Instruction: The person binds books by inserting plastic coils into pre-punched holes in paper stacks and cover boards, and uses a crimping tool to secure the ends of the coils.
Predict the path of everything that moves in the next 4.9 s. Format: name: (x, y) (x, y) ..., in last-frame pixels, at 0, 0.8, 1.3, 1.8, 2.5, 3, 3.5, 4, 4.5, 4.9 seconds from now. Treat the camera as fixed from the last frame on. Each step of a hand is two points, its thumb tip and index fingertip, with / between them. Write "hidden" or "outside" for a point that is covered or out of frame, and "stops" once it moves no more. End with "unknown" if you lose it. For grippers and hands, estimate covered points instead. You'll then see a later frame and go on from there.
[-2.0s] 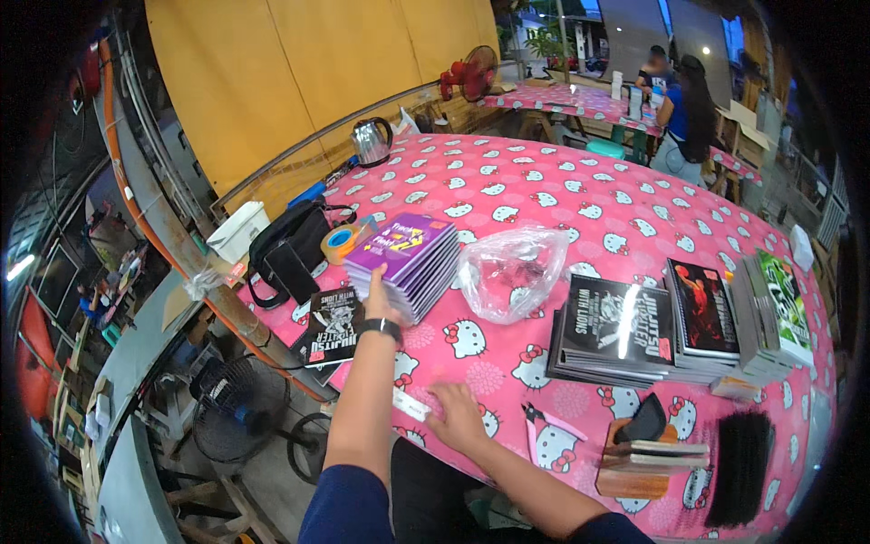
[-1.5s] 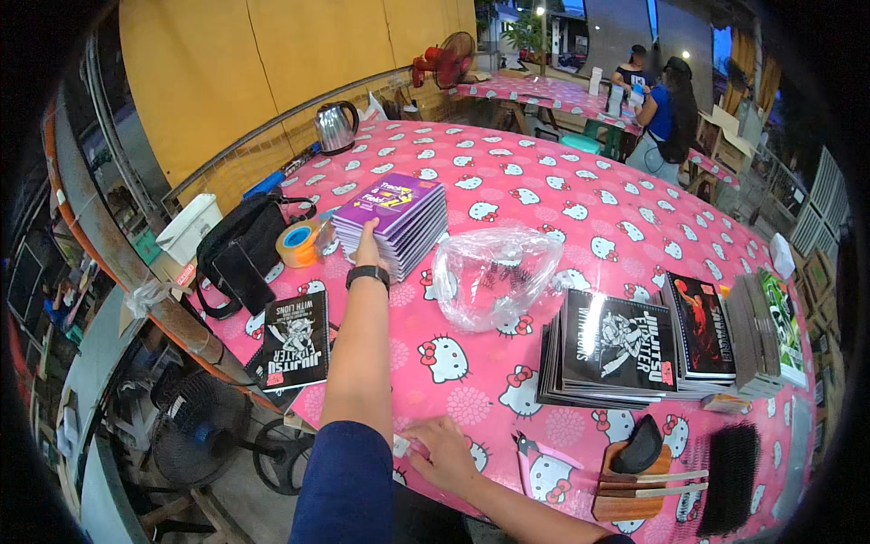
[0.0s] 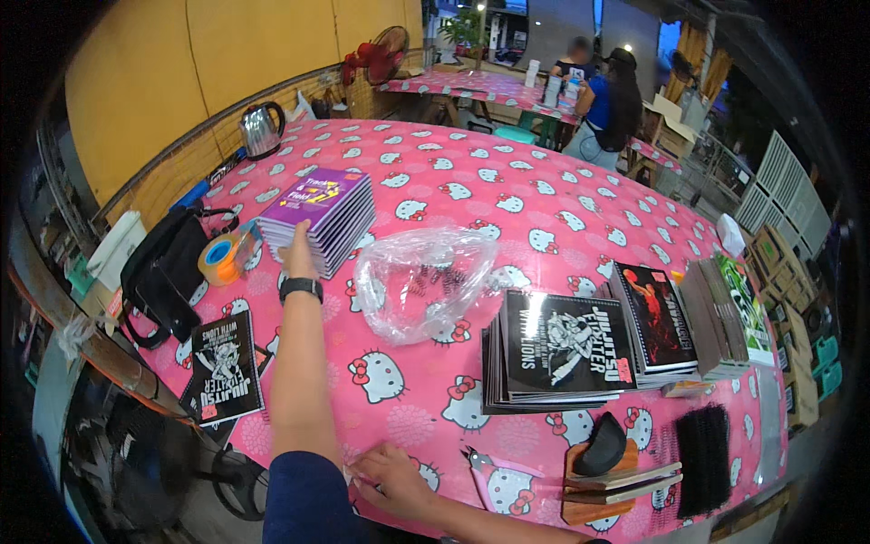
pair of black Jiujitsu notebooks: (223, 369) (223, 369) (223, 369) (241, 388) (311, 427) (320, 431) (327, 449) stops
wooden book stand: (612, 486) (612, 486) (612, 486) (612, 486) (612, 486) (612, 486) (609, 480) (562, 516) outside outside
pink crimping pliers: (489, 472) (489, 472) (489, 472) (489, 472) (489, 472) (489, 472) (489, 472) (463, 465) (605, 503) (617, 442)
left hand: (305, 223)/(295, 240) (421, 411)/(404, 372) (380, 333)/(363, 299) (235, 395)/(224, 361) (267, 461)/(267, 431) (268, 460)/(271, 441) (480, 428)/(479, 399) (447, 459)/(452, 437) (569, 489)/(601, 469) (497, 329)/(485, 330)
right hand: (362, 485)/(354, 471) (645, 522)/(644, 515) (664, 489)/(684, 462) (457, 505)/(450, 490) (379, 408)/(352, 377) (390, 430)/(369, 398) (644, 481)/(650, 453) (579, 510)/(591, 480) (581, 482)/(588, 449) (621, 445)/(624, 437)

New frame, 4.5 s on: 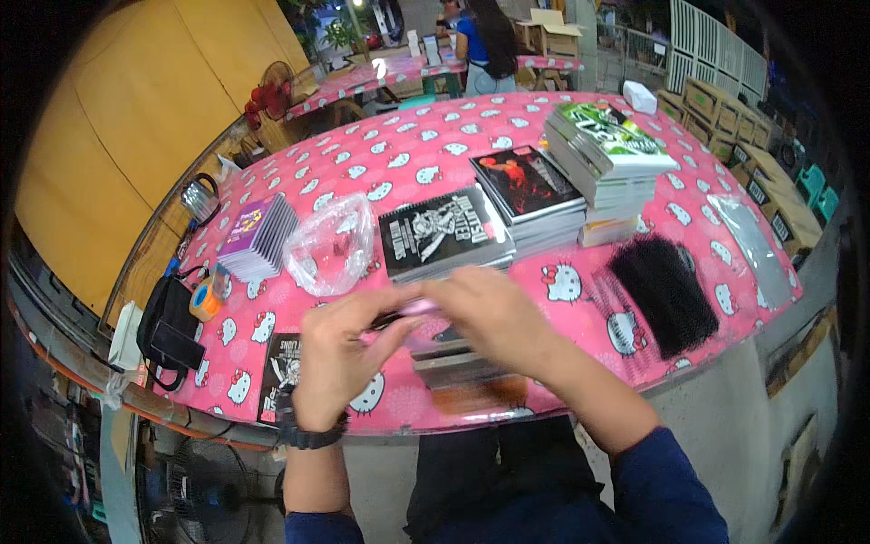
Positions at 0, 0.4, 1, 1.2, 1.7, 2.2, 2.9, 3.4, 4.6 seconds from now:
black Jiujitsu notebook: (440, 231) (431, 232) (472, 307) (486, 317) (431, 353) (430, 355) (417, 359) (423, 356) (446, 357)
pink crimping pliers: (412, 310) (541, 304) stops
black rubber pad: (475, 316) (475, 316) (475, 316) (475, 316) (475, 316) (475, 316) (475, 316) (479, 330) (517, 349)
black plastic coil: hidden hidden hidden hidden hidden (570, 325) (538, 374) hidden (575, 381)
left hand: (400, 317)/(407, 288) (379, 253)/(379, 260) (386, 330)/(377, 327) (400, 352)/(390, 348) (350, 347)/(347, 331) (474, 360)/(457, 316) (516, 387)/(514, 372) (518, 382)/(517, 361) (499, 375)/(471, 331)
right hand: (440, 321)/(422, 289) (554, 307)/(557, 300) (535, 326)/(532, 313) (541, 337)/(538, 324) (585, 293)/(588, 282) (561, 327)/(551, 315) (533, 364)/(516, 345) (489, 319)/(483, 303) (546, 364)/(523, 353)

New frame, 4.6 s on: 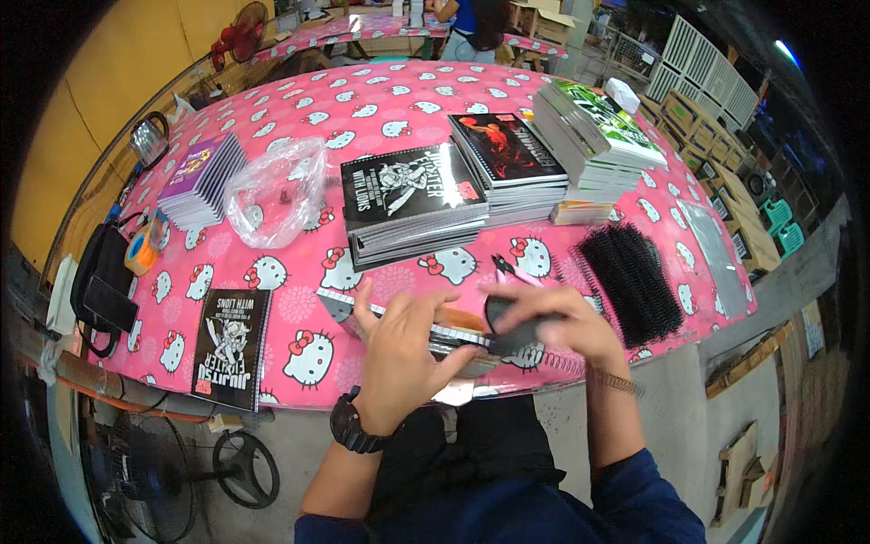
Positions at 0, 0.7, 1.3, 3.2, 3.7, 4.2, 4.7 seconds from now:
black Jiujitsu notebook: (421, 326) (414, 326) (410, 322) (482, 312) (474, 308) (235, 352) (222, 351)
wooden book stand: (442, 354) (442, 354) (442, 354) (442, 354) (442, 354) (424, 341) (386, 333)
black rubber pad: (514, 324) (479, 294) (443, 295) hidden hidden (491, 285) (491, 285)
black plastic coil: (564, 364) (532, 347) (481, 336) (518, 304) (505, 298) (266, 352) hidden
left hand: (478, 351)/(453, 298) (445, 343)/(407, 265) (411, 318)/(318, 278) (397, 314)/(394, 304) (374, 306)/(373, 301) (201, 395)/(181, 395) (291, 312)/(272, 286)
right hand: (537, 343)/(506, 329) (486, 309)/(474, 293) (462, 305)/(439, 295) (395, 322)/(397, 301) (392, 312)/(377, 292) (474, 335)/(443, 297) (499, 321)/(495, 295)

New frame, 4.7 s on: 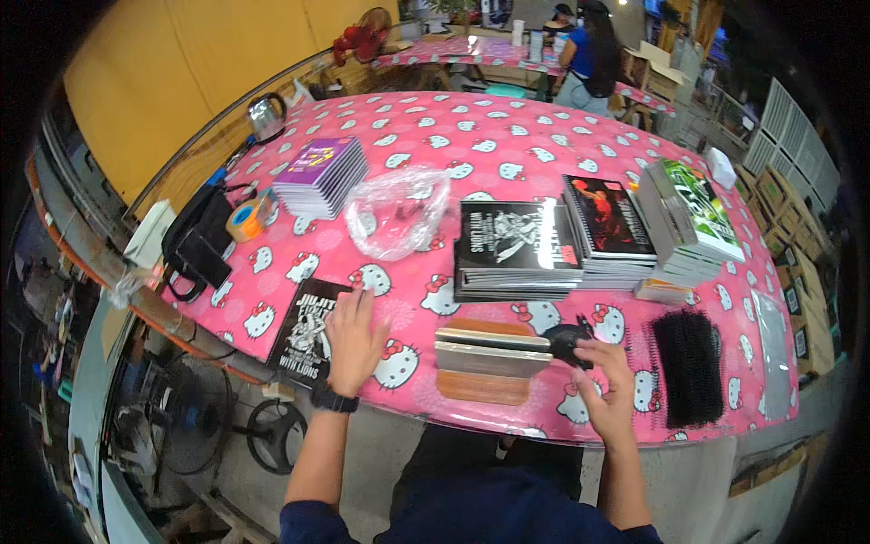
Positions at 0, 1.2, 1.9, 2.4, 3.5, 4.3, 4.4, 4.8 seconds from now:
black Jiujitsu notebook: (517, 235) (457, 341) (480, 344) (473, 341) (470, 324) (465, 335) (469, 333) (472, 339)
black rubber pad: (565, 343) (565, 343) (565, 343) (565, 343) (578, 342) (570, 367) (569, 371) (576, 364)
black plastic coil: hidden hidden (579, 383) (580, 391) hidden (592, 410) (589, 417) (609, 397)
left hand: (389, 318)/(377, 291) (398, 315)/(405, 299) (537, 396)/(532, 333) (551, 391)/(557, 350) (558, 385)/(560, 368) (551, 384)/(547, 365) stops
right hand: (567, 376)/(571, 354) (524, 393)/(525, 384) (582, 389)/(579, 368) (572, 395)/(567, 381) (577, 360)/(587, 335) (547, 379)/(583, 336) (543, 382)/(576, 340) (547, 386)/(557, 354)

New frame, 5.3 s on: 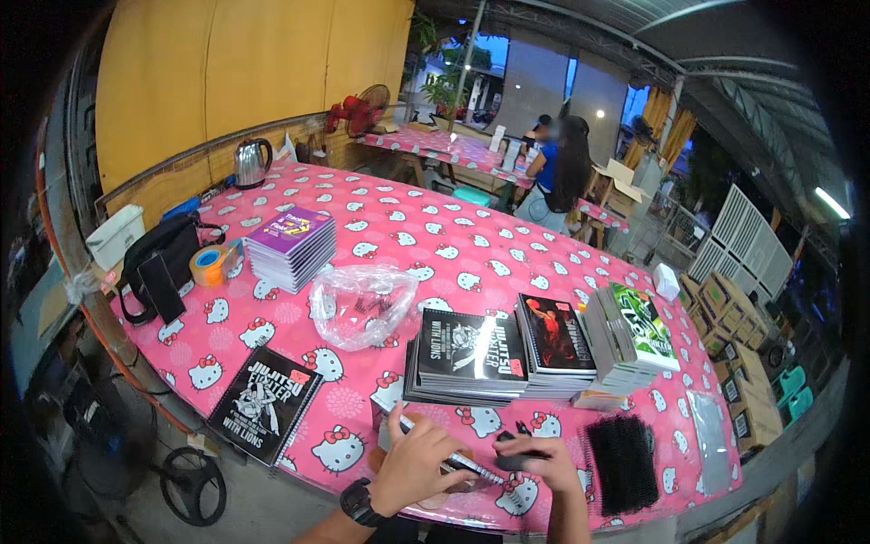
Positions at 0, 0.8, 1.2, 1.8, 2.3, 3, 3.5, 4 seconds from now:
black Jiujitsu notebook: (435, 446) (446, 449) (445, 444) (427, 439) (424, 437) (427, 439) (467, 451) (470, 455)
black rubber pad: (517, 454) (514, 447) (497, 434) (489, 445) (457, 425) (438, 408) hidden hidden
black plastic coil: (523, 490) (548, 477) (513, 477) (518, 479) (484, 461) (456, 441) (494, 449) (482, 444)
left hand: (469, 476)/(468, 447) (463, 465)/(446, 443) (459, 464)/(456, 439) (403, 432)/(390, 398) (398, 419)/(393, 392) (388, 418)/(390, 400) (464, 446)/(466, 433) (466, 448)/(466, 437)
right hand: (522, 469)/(505, 454) (536, 464)/(502, 446) (514, 464)/(490, 448) (496, 451)/(472, 435) (482, 435)/(459, 426) (455, 419)/(437, 412) (472, 456)/(479, 430) (479, 459)/(489, 440)

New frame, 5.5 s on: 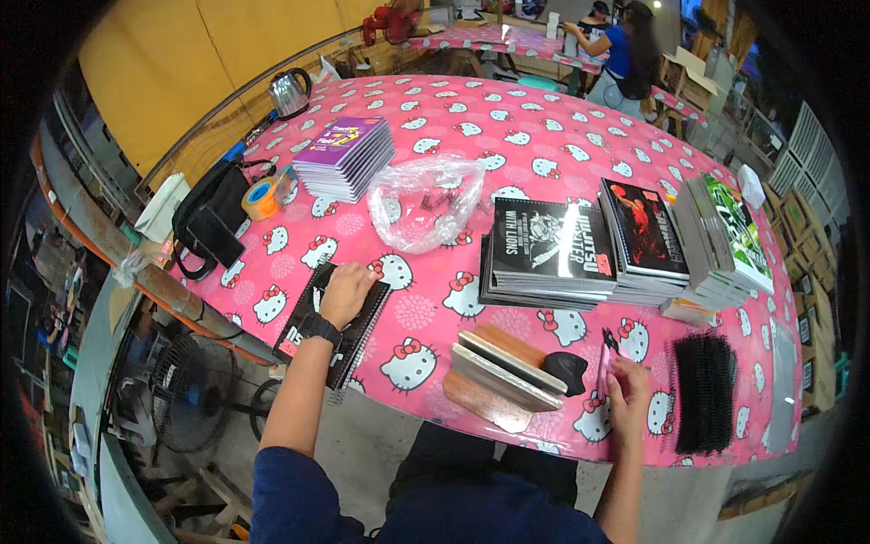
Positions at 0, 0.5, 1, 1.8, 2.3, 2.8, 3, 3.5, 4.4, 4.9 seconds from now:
black Jiujitsu notebook: (551, 239) (540, 235) (550, 345) (520, 365) (509, 360) (497, 353) (496, 351) (494, 353) stops
black rubber pad: (565, 371) (565, 371) (565, 371) (565, 371) (565, 371) (565, 371) (565, 371) (565, 371) (570, 369) (590, 351)
black plastic coil: hidden hidden hidden (659, 375) (621, 397) (601, 410) (592, 415) (606, 401) (603, 423) (601, 435)
left hand: (378, 276)/(374, 275) (478, 241)/(471, 234) (459, 318)/(454, 286) (434, 298)/(442, 284) (576, 416)/(577, 377) (570, 401)/(580, 372) (571, 402)/(583, 370) (557, 397)/(565, 390) (570, 412)/(577, 394) (567, 407)/(569, 389)
right hand: (609, 379)/(614, 367) (608, 372)/(612, 364) (575, 414)/(586, 409) (659, 363)/(665, 360) (624, 401)/(622, 383) (593, 415)/(593, 399) (590, 414)/(582, 405) (588, 409)/(592, 392) (570, 368)/(567, 338) (598, 375)/(603, 356)

